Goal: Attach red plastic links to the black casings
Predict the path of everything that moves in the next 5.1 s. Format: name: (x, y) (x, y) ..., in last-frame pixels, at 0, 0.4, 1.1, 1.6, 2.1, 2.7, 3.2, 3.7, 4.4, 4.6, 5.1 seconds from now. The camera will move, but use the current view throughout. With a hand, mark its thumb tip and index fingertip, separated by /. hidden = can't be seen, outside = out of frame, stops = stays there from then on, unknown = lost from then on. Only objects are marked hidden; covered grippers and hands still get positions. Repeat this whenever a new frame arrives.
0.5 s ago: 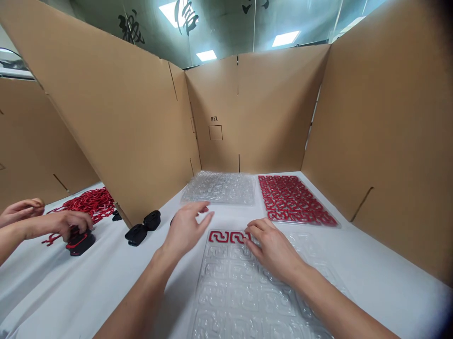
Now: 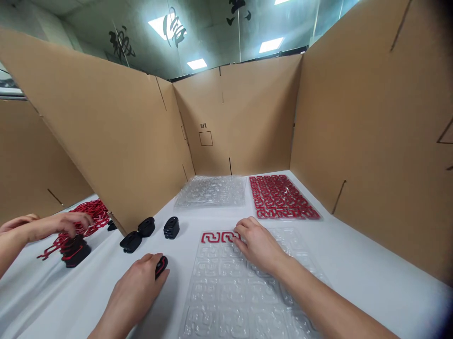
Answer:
black plastic casing: (161, 266) (214, 238) (226, 225) (224, 223) (225, 223) (224, 223) (226, 229) (228, 233) (225, 230) (222, 226) (219, 224)
red plastic link: (161, 266) (216, 237) (234, 228) (235, 226) (234, 225) (235, 226) (236, 224) (242, 216) (238, 224) stops
left hand: (164, 265)/(166, 263) (226, 243)/(223, 240) (229, 222)/(231, 228) (224, 219)/(233, 225) (228, 222)/(235, 222) (225, 220)/(229, 225) (230, 225)/(235, 226) (234, 227)/(241, 233) (234, 232)/(237, 221) (232, 230)/(235, 221) (228, 228)/(234, 222)
right hand: (235, 237)/(235, 240) (236, 236)/(232, 234) (232, 239)/(229, 220) (230, 236)/(230, 215) (231, 234)/(230, 216) (230, 237)/(229, 215) (239, 223)/(233, 226) (240, 220)/(246, 237) (241, 222)/(234, 216) (243, 225)/(233, 223) (238, 226)/(234, 218)

